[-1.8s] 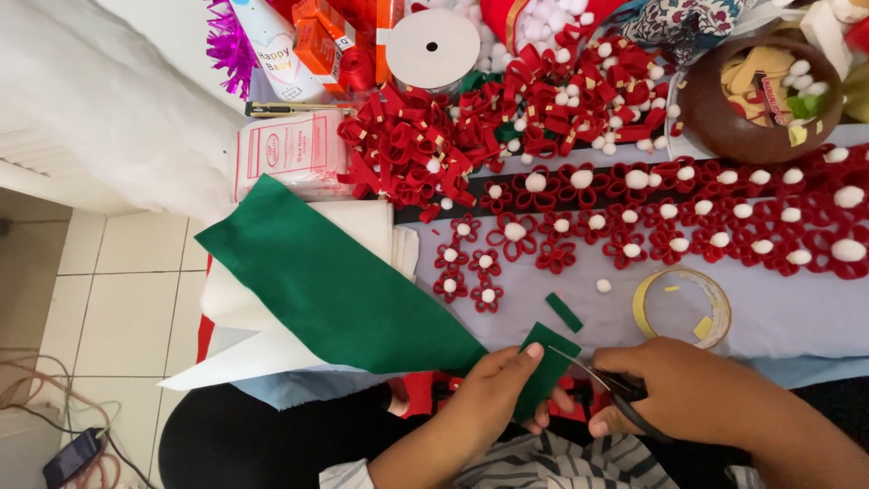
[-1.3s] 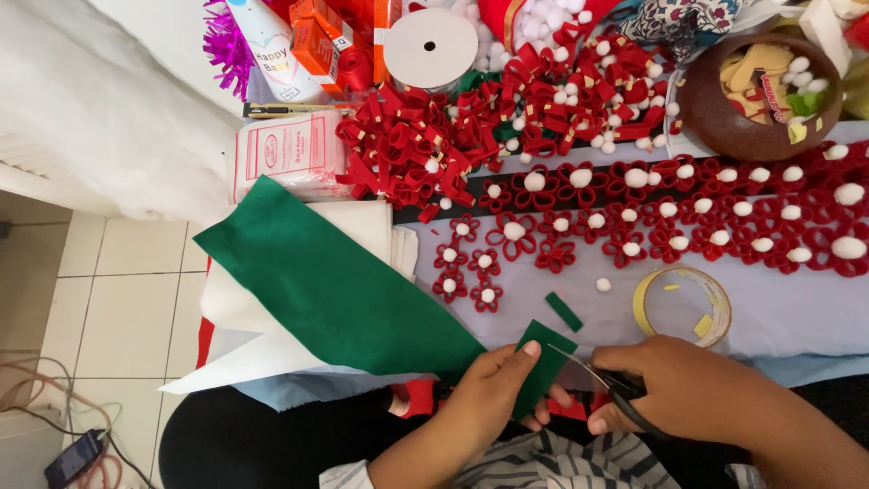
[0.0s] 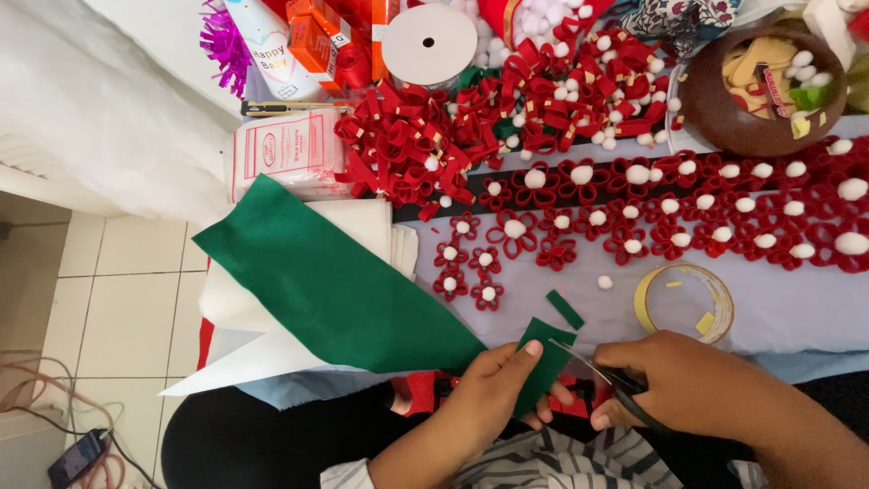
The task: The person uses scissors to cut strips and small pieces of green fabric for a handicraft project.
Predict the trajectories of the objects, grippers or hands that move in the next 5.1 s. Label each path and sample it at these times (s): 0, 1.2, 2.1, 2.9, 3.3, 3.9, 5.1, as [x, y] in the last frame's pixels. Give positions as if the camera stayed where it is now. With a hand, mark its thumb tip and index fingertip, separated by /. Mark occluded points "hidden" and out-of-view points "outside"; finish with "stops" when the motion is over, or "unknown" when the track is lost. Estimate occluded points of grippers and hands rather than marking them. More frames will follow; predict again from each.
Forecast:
small green fabric piece: [542, 361] [550, 376] [539, 360] [542, 362] [543, 364] [549, 373] [534, 322]
left hand: [529, 343]/[551, 372] [544, 358]/[564, 384] [535, 351]/[552, 368] [540, 354]/[556, 372] [542, 358]/[558, 373] [551, 363]/[569, 377] [519, 355]/[552, 347]
right hand: [604, 426]/[625, 405] [593, 423]/[610, 393] [602, 434]/[620, 404] [602, 430]/[616, 403] [602, 434]/[616, 406] [586, 427]/[603, 397] [587, 442]/[590, 326]

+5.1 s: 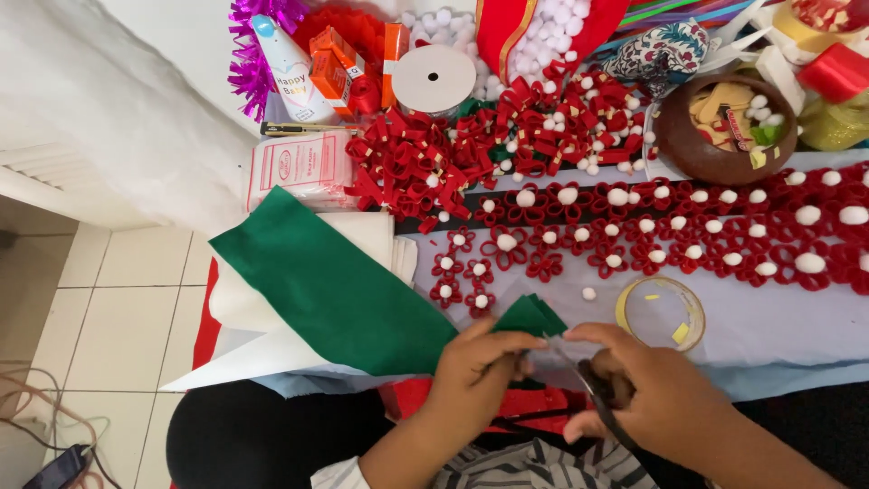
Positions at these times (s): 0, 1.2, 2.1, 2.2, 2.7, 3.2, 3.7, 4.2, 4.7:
black-handled scissors: [587, 383] [568, 380] [576, 383] [575, 382] stops
small green fabric piece: [523, 327] [503, 325] [509, 338] [509, 337] [509, 336] [509, 335] [508, 336] [507, 336] [516, 353]
left hand: [509, 358]/[539, 349] [501, 337]/[498, 308] [506, 343]/[519, 346] [507, 343]/[520, 344] [506, 341]/[520, 342] [505, 341]/[521, 339] [505, 340]/[520, 340] [505, 340]/[520, 339] [514, 355]/[531, 353]
right hand: [571, 441]/[573, 336] [567, 415]/[554, 372] [573, 410]/[559, 367] [574, 411]/[557, 367] [573, 407]/[556, 366] [569, 406]/[553, 364] [570, 405]/[553, 362] [572, 404]/[558, 364] [566, 407]/[551, 364]

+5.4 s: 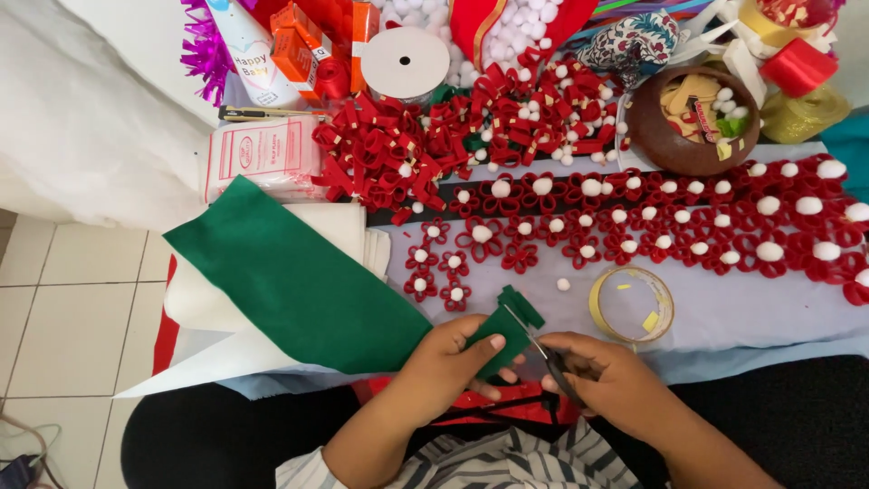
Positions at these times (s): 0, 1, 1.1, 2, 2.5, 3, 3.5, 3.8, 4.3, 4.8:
small green fabric piece: [497, 340] [494, 331] [494, 331] [502, 342] [503, 345] [502, 349] [504, 351] [510, 337] [511, 339] [496, 314]
left hand: [497, 339]/[512, 340] [498, 335]/[509, 339] [498, 336]/[509, 340] [503, 347]/[515, 351] [506, 350]/[516, 353] [507, 353]/[514, 361] [510, 357]/[517, 365] [504, 351]/[509, 314] [499, 349]/[512, 330] [494, 337]/[492, 310]
right hand: [553, 387]/[536, 348] [550, 398]/[537, 356] [550, 398]/[537, 356] [551, 399]/[533, 358] [551, 397]/[533, 356] [551, 397]/[533, 358] [550, 395]/[534, 356] [558, 379]/[548, 342] [549, 379]/[541, 351] [539, 399]/[536, 371]

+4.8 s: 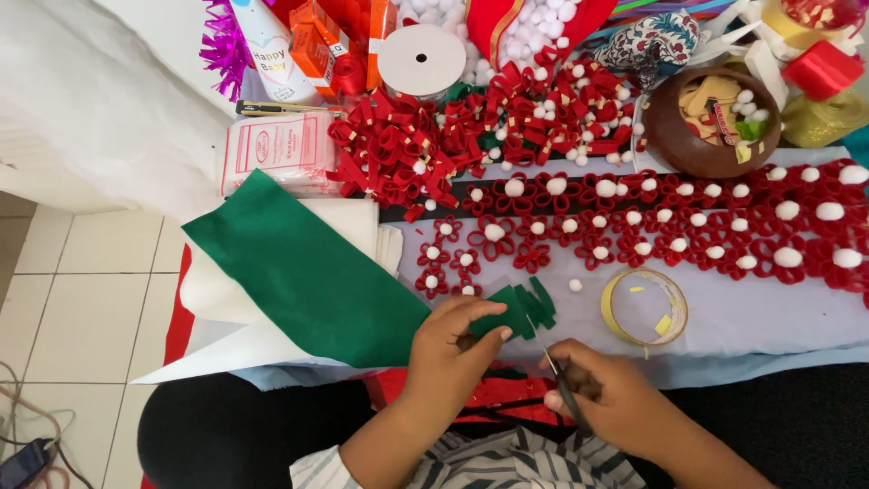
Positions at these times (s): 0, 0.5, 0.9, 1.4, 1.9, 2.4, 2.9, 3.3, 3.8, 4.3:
left hand: [502, 338]/[501, 311] [504, 346]/[504, 305] [507, 346]/[505, 300] [509, 348]/[506, 302] [507, 345]/[503, 299] [507, 345]/[503, 299] [508, 348]/[507, 301] [509, 353]/[510, 306] [508, 351]/[510, 305] [513, 357]/[517, 308]

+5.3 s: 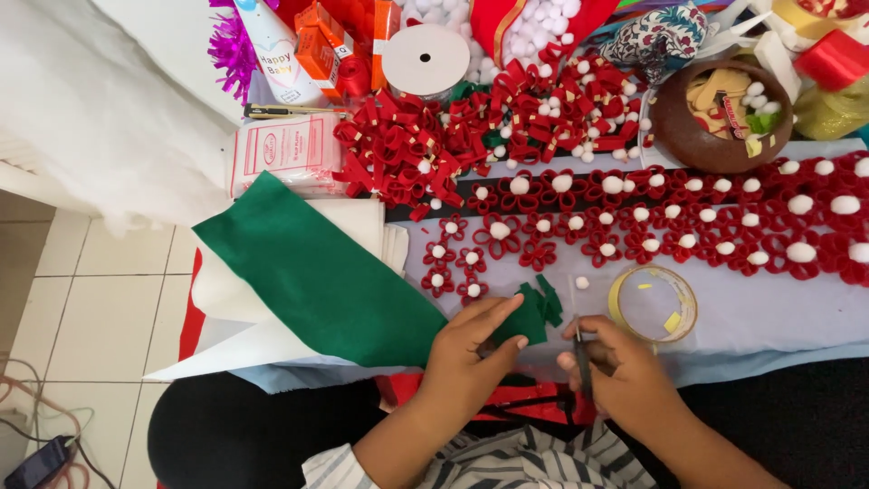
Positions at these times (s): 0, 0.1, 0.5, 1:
black-handled scissors: [582, 356] [590, 343] [561, 376] [558, 373]
left hand: [518, 349]/[522, 300] [512, 340]/[516, 298] [505, 335]/[502, 291] [513, 341]/[512, 297]
right hand: [564, 362]/[565, 338] [572, 358]/[577, 326] [545, 402]/[548, 370] [542, 396]/[543, 372]

